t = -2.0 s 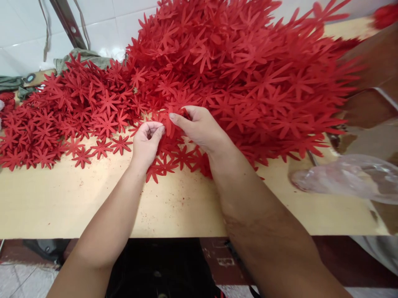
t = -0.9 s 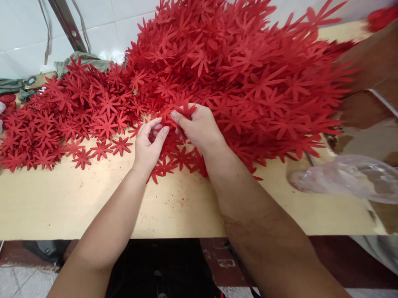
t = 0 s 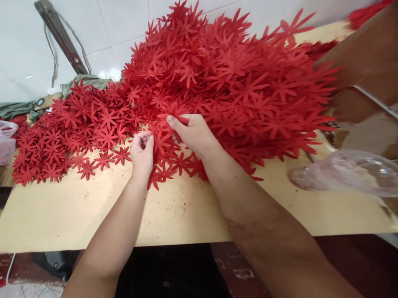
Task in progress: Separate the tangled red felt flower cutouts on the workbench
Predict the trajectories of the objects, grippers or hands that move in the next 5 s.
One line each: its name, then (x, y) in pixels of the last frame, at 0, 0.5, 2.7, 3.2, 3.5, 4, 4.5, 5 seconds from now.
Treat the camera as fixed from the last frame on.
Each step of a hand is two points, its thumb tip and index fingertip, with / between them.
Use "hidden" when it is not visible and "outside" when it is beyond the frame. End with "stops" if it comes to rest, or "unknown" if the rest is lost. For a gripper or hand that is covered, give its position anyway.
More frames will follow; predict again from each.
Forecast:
small stack of red felt flowers: (122, 155) (122, 155) (122, 155) (117, 154) (114, 153) (145, 164) hidden hidden
red felt flower cutout: (173, 118) (161, 128) (152, 140) hidden hidden hidden hidden hidden
left hand: (152, 135)/(150, 134) (157, 132)/(153, 132) (149, 144)/(158, 140) (156, 147)/(163, 141) unknown
right hand: (163, 118)/(172, 130) (153, 136)/(164, 145) (152, 137)/(150, 136) (122, 158)/(117, 159) (119, 155)/(114, 152) (143, 167)/(154, 167) (144, 165)/(138, 140) (148, 136)/(141, 125)

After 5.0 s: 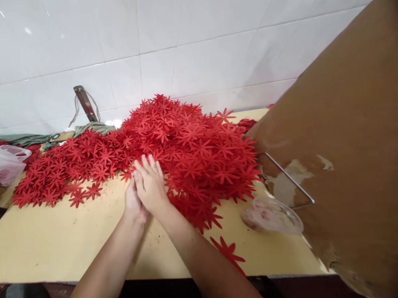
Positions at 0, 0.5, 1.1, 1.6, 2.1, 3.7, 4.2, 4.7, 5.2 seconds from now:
small stack of red felt flowers: hidden hidden (142, 199) (154, 204) (134, 194) hidden hidden (145, 193) (150, 183)
left hand: (136, 172)/(146, 163) (152, 174)/(161, 174) (136, 190)/(143, 191) (145, 194)/(154, 194) (130, 187)/(136, 186) unknown
right hand: (135, 174)/(132, 165) (156, 177)/(159, 164) (266, 215)/(261, 217) (205, 204)/(199, 202) (134, 205)/(131, 185) unknown

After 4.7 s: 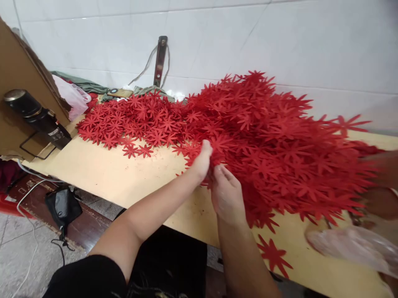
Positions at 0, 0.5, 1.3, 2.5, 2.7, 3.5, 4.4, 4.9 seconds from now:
small stack of red felt flowers: (211, 163) (215, 157) (219, 155) (221, 157) (224, 157) (220, 157) (228, 159) (207, 154)
right hand: (215, 165)/(204, 160) (214, 160)/(225, 158) (219, 156)/(221, 162) (221, 155)/(223, 170) (228, 154)/(221, 166) (233, 154)/(228, 172) (244, 153)/(237, 161) (249, 150)/(244, 152)

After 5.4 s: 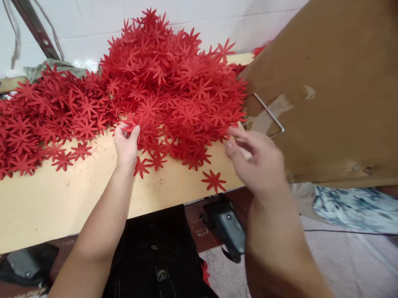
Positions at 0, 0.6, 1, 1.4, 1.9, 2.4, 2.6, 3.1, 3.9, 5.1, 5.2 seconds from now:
small stack of red felt flowers: (130, 128) (118, 128) (116, 128) (114, 129) (113, 130) (125, 127) (133, 126) (136, 125) (143, 124) stops
left hand: (141, 124)/(130, 127) (124, 121)/(115, 125) (120, 121)/(112, 127) (119, 121)/(110, 128) (119, 122)/(110, 129) (130, 123)/(121, 125) (140, 123)/(128, 124) (134, 120)/(132, 127) (152, 127)/(140, 126) stops
right hand: (217, 146)/(221, 130) (147, 148)/(153, 139) (151, 134)/(152, 134) (145, 167)/(150, 170) (142, 113)/(142, 116) (144, 117)/(145, 122) (139, 127)/(141, 125) (148, 121)/(151, 123) (147, 118)/(146, 120) (146, 119)/(148, 123) (149, 115)/(153, 124)

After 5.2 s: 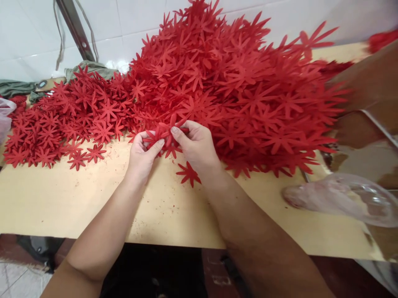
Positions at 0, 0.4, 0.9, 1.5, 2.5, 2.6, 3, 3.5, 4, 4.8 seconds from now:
small stack of red felt flowers: (160, 136) (155, 136) (145, 138) (144, 136) (152, 136) (152, 136) (153, 135) (127, 134) (153, 135) (149, 133)
left hand: (169, 139)/(153, 136) (162, 133)/(152, 136) (148, 131)/(138, 133) (156, 134)/(140, 135) (156, 133)/(145, 135) (153, 131)/(145, 135) (157, 134)/(144, 135) (139, 128)/(128, 132) (160, 135)/(151, 131) (159, 135)/(150, 128)
right hand: (167, 127)/(172, 136) (171, 122)/(171, 142) (148, 152)/(159, 150) (165, 128)/(172, 141) (151, 142)/(155, 140) (153, 140)/(158, 140) (157, 135)/(159, 143) (165, 134)/(169, 128) (156, 138)/(159, 139) (154, 139)/(167, 153)

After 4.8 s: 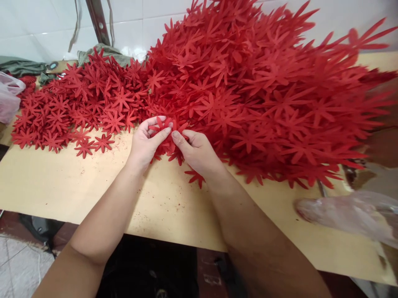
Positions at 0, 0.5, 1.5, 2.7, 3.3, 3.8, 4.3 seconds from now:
small stack of red felt flowers: (164, 126) (158, 129) (163, 129) (162, 128) (144, 121) (172, 133) (150, 123)
left hand: (174, 128)/(165, 120) (169, 126)/(156, 123) (171, 126)/(157, 123) (172, 127)/(159, 122) (151, 116)/(147, 118) (182, 136)/(172, 136) (156, 119)/(150, 127)
right hand: (171, 132)/(180, 148) (167, 137)/(169, 139) (167, 138)/(167, 139) (188, 118)/(182, 140) (180, 126)/(181, 126) (177, 126)/(177, 129) (166, 142)/(170, 135)

